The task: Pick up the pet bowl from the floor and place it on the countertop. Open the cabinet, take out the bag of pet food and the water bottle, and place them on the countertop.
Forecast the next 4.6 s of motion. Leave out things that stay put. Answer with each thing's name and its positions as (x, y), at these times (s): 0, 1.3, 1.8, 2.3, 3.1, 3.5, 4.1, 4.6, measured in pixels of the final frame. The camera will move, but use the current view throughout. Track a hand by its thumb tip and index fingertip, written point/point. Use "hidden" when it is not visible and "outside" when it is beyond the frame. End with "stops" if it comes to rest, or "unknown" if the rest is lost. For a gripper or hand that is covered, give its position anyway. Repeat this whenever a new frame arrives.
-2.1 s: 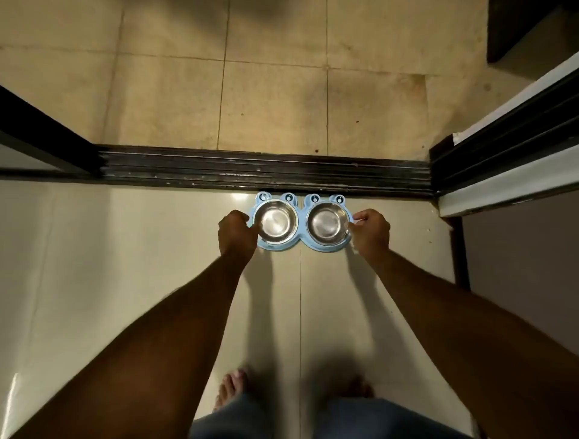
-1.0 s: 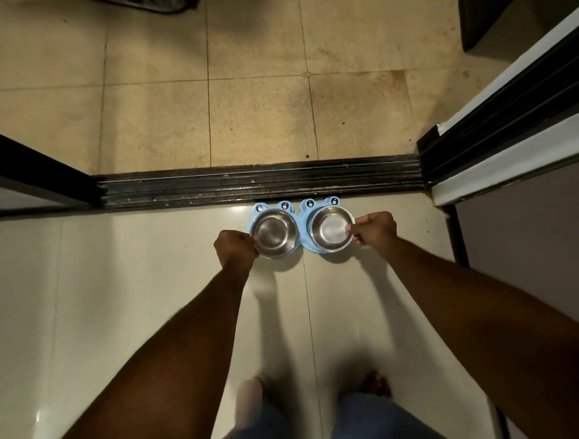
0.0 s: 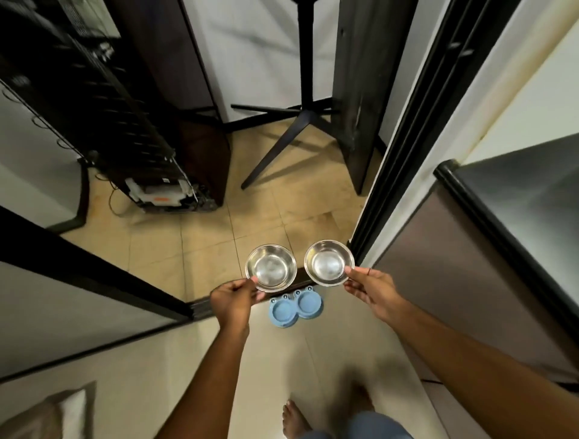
steel pet bowl: (271, 268) outside outside outside stops
steel pet bowl: (328, 262) outside outside outside outside outside outside hidden
left hand: (257, 279)/(253, 284) outside outside outside outside outside unknown
right hand: (345, 270)/(347, 272) outside outside outside outside outside unknown

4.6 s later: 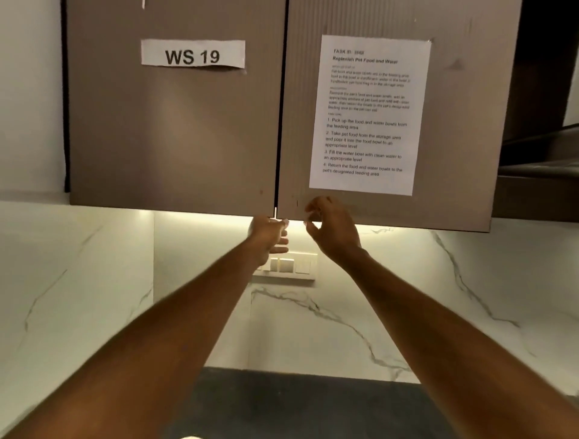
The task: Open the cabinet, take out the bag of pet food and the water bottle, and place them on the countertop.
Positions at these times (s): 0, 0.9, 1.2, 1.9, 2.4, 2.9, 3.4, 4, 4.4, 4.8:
brown cabinet door with paper sheet: (396, 113) (401, 94) (425, 82) outside (519, 128) stops
left hand: (287, 222)/(286, 228) (281, 224)/(286, 222) (336, 241)/(336, 238) outside outside (460, 235)/(447, 221) (334, 182)/(330, 174) (337, 181)/(307, 166) (335, 164)/(310, 176) (335, 162)/(313, 174)
right hand: (307, 221)/(307, 212) (307, 233)/(317, 198) (354, 246)/(373, 203) outside outside (470, 245)/(484, 233) (350, 186)/(361, 178) (339, 167)/(353, 159) (333, 175)/(341, 170) (342, 172)/(346, 170)

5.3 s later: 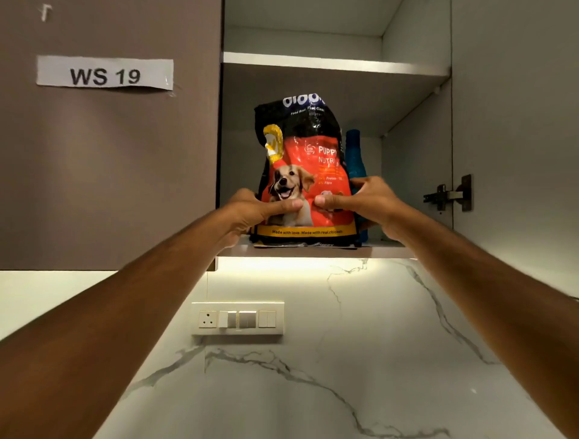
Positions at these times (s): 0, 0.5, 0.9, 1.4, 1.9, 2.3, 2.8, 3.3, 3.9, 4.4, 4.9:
black and red pet food bag: (303, 172) (270, 240) (251, 408) outside outside outside outside stops
blue water bottle: (356, 172) (356, 172) (356, 172) (356, 172) (356, 172) (356, 172) (356, 172) (356, 172) (356, 172) (353, 189) (356, 183)
left hand: (303, 202)/(287, 208) (259, 307)/(248, 275) outside/(216, 415) outside outside outside outside (320, 284)/(321, 281) (352, 207)/(342, 203) (360, 205)/(346, 201) (356, 196)/(345, 198)
right hand: (318, 192)/(334, 185) (292, 294)/(313, 254) outside/(303, 394) outside outside outside outside (345, 281)/(354, 267) (365, 196)/(365, 189) (350, 200)/(362, 205) (358, 192)/(362, 201)

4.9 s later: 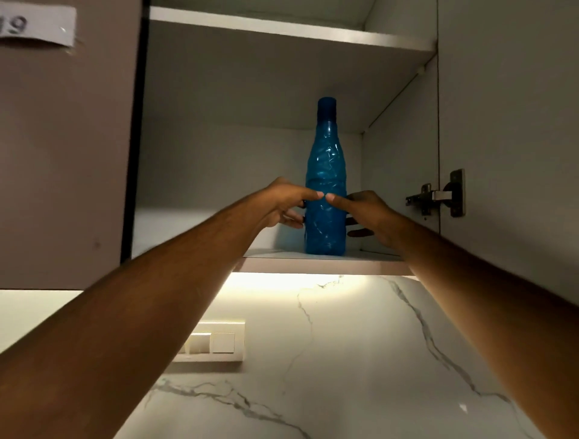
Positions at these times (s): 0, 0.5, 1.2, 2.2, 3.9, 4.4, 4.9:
brown cabinet door with paper sheet: (511, 140) (511, 140) (511, 140) hidden hidden hidden outside
blue water bottle: (326, 181) (315, 146) (300, 398) outside outside stops
left hand: (324, 196)/(312, 199) (302, 170)/(291, 175) outside outside unknown
right hand: (326, 192)/(333, 204) (320, 171)/(323, 175) outside outside unknown

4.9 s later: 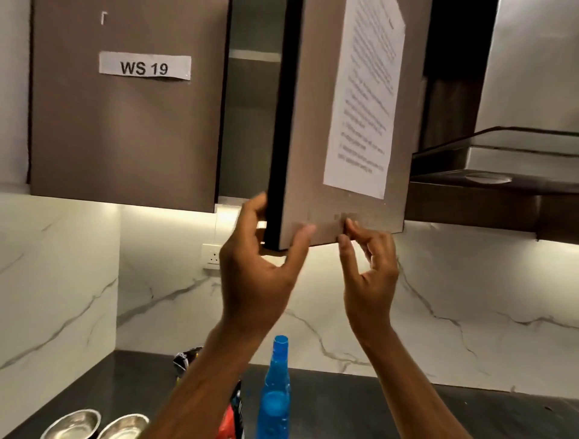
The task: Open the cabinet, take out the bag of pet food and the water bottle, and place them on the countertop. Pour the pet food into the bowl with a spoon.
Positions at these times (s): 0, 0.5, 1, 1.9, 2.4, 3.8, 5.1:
brown cabinet door with paper sheet: (351, 113) (310, 121) (311, 135) (277, 213) hidden hidden hidden
red plastic scoop bowl: (210, 373) (210, 373) (210, 373) (207, 373) (210, 379) (209, 395) (216, 370)
left hand: (314, 226)/(280, 193) (241, 250)/(235, 210) (242, 249)/(240, 208) (186, 354)/(168, 354) (190, 376)/(180, 371) (181, 384)/(175, 381) (184, 375)/(178, 362)
right hand: (345, 235)/(349, 219) (279, 241)/(280, 213) (270, 241)/(275, 211) (209, 363)/(208, 354) (214, 366)/(213, 355) (204, 388)/(206, 387) (225, 348)/(219, 343)

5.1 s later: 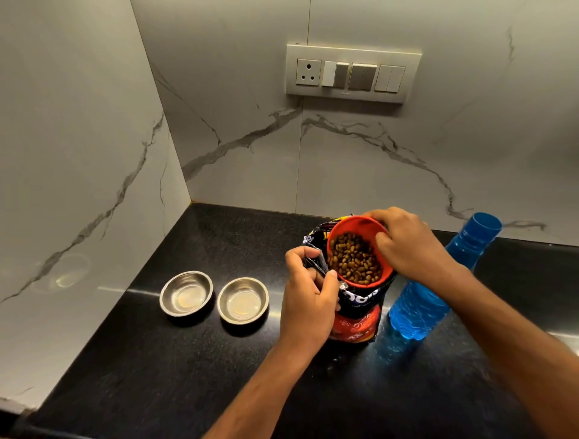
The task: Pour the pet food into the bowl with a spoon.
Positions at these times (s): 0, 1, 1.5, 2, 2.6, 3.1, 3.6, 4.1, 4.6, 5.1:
red plastic scoop bowl: (360, 252) (345, 210) (198, 247) (178, 275) (180, 275) (178, 273) (177, 267) (176, 263) (172, 261) (172, 259)
left hand: (333, 269)/(325, 256) (298, 257)/(289, 245) (156, 237)/(168, 243) (150, 283)/(151, 278) (153, 286)/(152, 280) (153, 289)/(151, 283) (151, 282)/(149, 276) (151, 277)/(149, 271) (151, 277)/(146, 270) (148, 278)/(144, 276)
right hand: (376, 227)/(358, 215) (371, 226)/(356, 214) (223, 258)/(210, 240) (198, 269)/(192, 255) (200, 273)/(197, 255) (200, 273)/(195, 255) (199, 266)/(196, 248) stops

